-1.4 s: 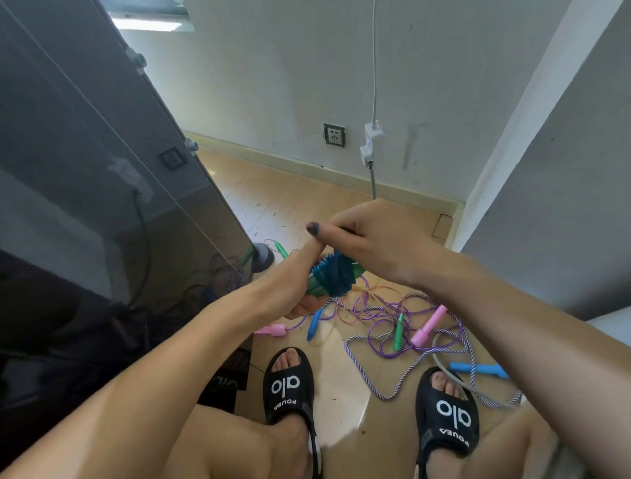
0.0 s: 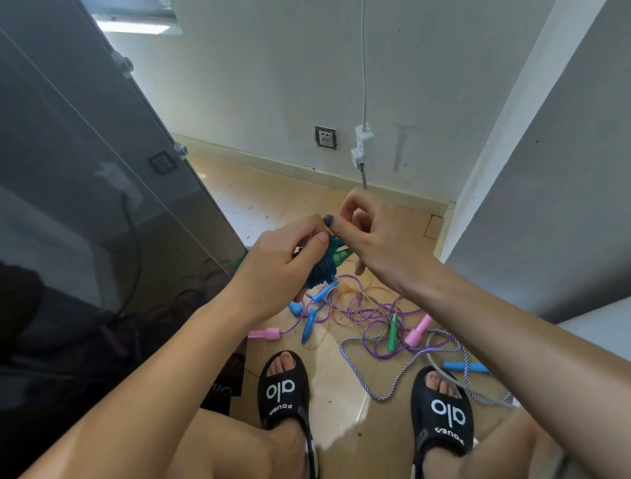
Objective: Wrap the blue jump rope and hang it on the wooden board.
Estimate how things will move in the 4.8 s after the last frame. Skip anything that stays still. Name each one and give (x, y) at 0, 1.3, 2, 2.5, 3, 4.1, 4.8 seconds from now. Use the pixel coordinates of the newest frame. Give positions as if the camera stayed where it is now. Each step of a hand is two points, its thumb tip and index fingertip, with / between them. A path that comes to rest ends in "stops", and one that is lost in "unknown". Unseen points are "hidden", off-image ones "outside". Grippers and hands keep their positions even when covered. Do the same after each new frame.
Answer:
blue jump rope with green handles: (322, 264) (319, 245) (316, 240) (319, 239) (319, 236) (308, 248) (311, 251)
left hand: (320, 235)/(321, 251) (315, 214)/(324, 222) (311, 211)/(322, 217) (312, 208)/(320, 215) (313, 205)/(320, 215) (302, 220)/(309, 230) (314, 218)/(319, 231)
right hand: (327, 213)/(342, 228) (348, 216)/(341, 220) (337, 222)/(333, 226) (333, 210)/(324, 218) (329, 209)/(327, 216) (331, 226)/(327, 226) (317, 251)/(326, 239)

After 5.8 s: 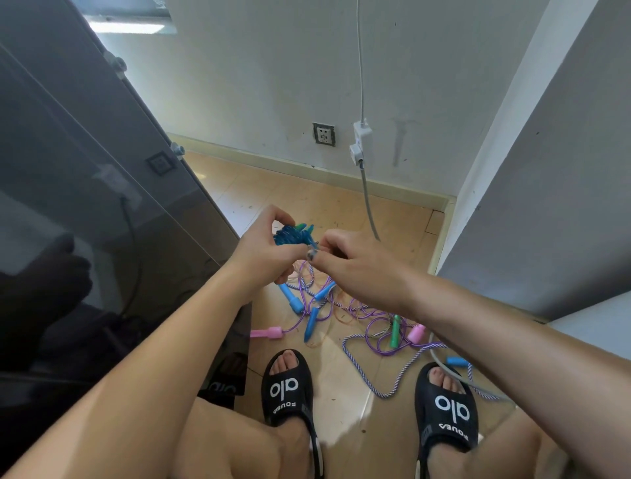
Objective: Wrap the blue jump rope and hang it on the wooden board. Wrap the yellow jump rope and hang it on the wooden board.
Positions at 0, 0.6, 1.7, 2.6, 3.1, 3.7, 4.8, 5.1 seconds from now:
blue jump rope with green handles: (294, 237) (332, 251) (331, 100) hidden hidden outside outside outside
left hand: (304, 252)/(295, 225) (355, 243)/(335, 227) (347, 85)/(347, 68) unknown
right hand: (306, 249)/(323, 267) (327, 198)/(328, 218) (336, 40)/(327, 35) unknown

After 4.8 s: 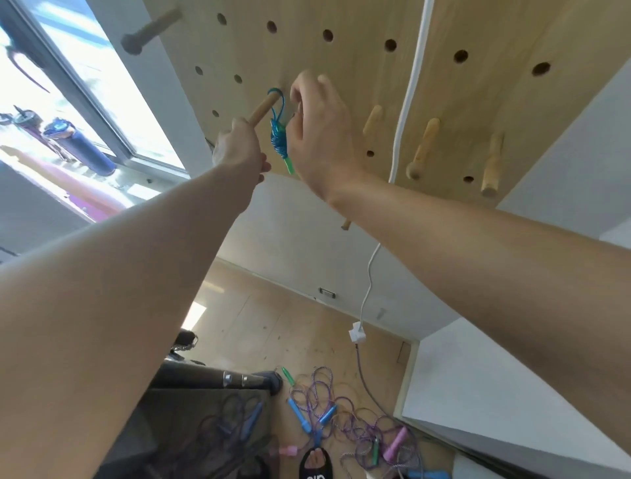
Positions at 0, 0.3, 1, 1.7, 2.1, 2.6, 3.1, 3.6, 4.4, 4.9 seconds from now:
yellow jump rope with blue handles: (332, 419) (332, 419) (332, 419) (332, 419) (345, 422) outside outside outside outside outside
left hand: (236, 131)/(250, 141) (312, 248)/(310, 250) (354, 426)/(357, 421) (341, 434)/(342, 428) (342, 451)/(341, 419) (376, 476)/(373, 465) outside outside outside outside
right hand: (298, 109)/(293, 101) (344, 228)/(341, 216) (383, 425)/(379, 418) (357, 439)/(357, 425) (349, 436)/(352, 440) (366, 468)/(365, 477) (412, 473)/outside outside (378, 470)/(386, 470) outside

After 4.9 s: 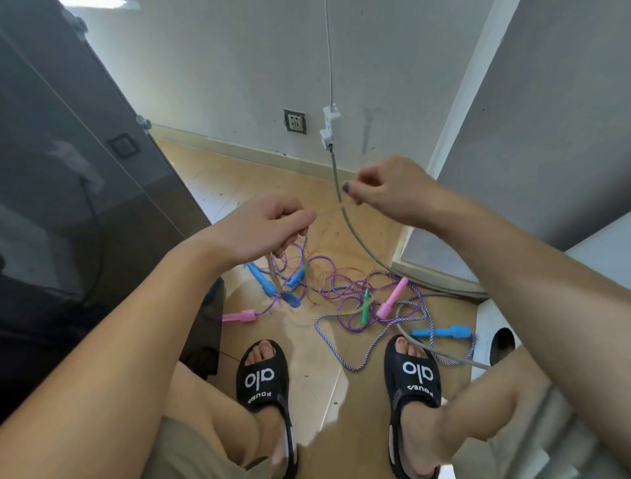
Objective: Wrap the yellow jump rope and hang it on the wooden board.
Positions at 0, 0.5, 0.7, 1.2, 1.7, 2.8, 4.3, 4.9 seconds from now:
yellow jump rope with blue handles: (294, 257) (282, 268) (278, 263) (282, 274) (293, 275) (287, 267) (280, 259) (284, 256)
left hand: (315, 210)/(300, 236) (314, 211)/(296, 240) (303, 218)/(285, 245) (303, 217)/(288, 244) (309, 220)/(298, 244) (309, 227)/(302, 243) (297, 224)/(286, 253) (293, 225)/(288, 248)
right hand: (344, 184)/(360, 203) (312, 205)/(334, 222) (343, 197)/(368, 209) (339, 202)/(349, 194) (316, 224)/(310, 228) (335, 237)/(343, 248) (321, 215)/(330, 225) (339, 207)/(364, 224)

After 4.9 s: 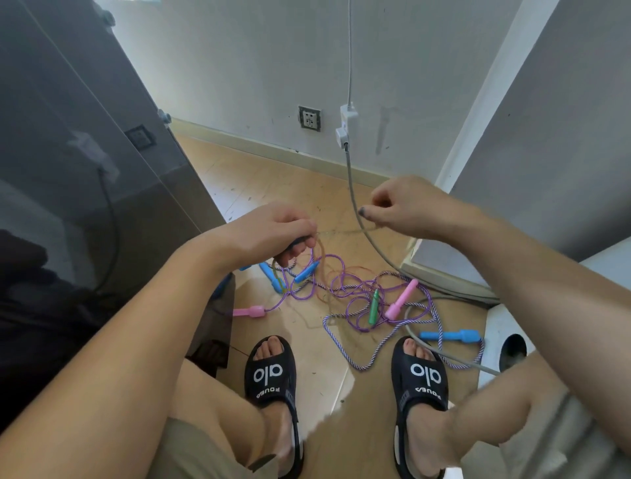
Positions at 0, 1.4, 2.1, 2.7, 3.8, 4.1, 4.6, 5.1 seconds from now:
yellow jump rope with blue handles: (311, 257) (305, 253) (298, 249) (310, 252) (292, 243) (305, 245) (295, 243) (296, 234)
left hand: (313, 224)/(307, 247) (308, 219)/(299, 250) (311, 218)/(301, 251) (314, 213)/(305, 244) (310, 213)/(303, 247) (315, 212)/(308, 244) (314, 213)/(305, 247) (331, 241)/(311, 247)
right hand: (359, 207)/(384, 226) (368, 190)/(393, 206) (400, 182)/(412, 199) (314, 203)/(324, 232) (393, 165)/(409, 187) (315, 201)/(326, 228) (327, 194)/(360, 216) (319, 190)/(312, 215)

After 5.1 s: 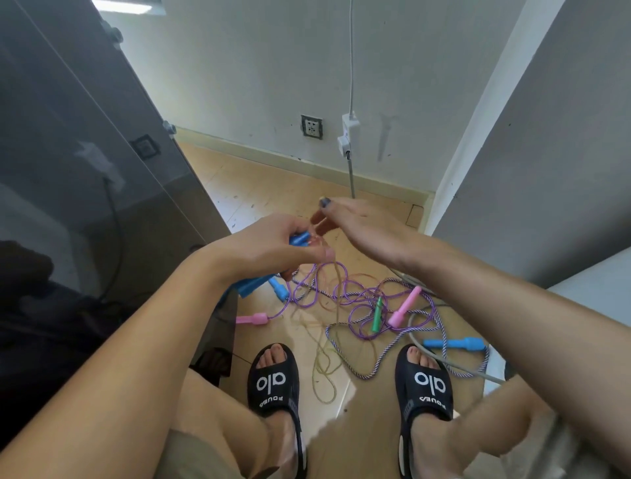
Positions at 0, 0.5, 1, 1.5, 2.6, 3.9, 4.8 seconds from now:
yellow jump rope with blue handles: (299, 245) (305, 237) (307, 230) (308, 231) (310, 202) (330, 268) (343, 271)
left hand: (333, 252)/(314, 258) (312, 252)/(299, 253) (319, 246)/(312, 231) (317, 244)/(304, 237) (323, 220)/(313, 227) (353, 267)/(324, 269) (353, 261)/(316, 275)
right hand: (321, 201)/(314, 226) (325, 212)/(327, 225) (330, 209)/(328, 219) (315, 217)/(316, 235) (347, 179)/(346, 203) (328, 241)/(355, 258) (329, 221)/(358, 248)

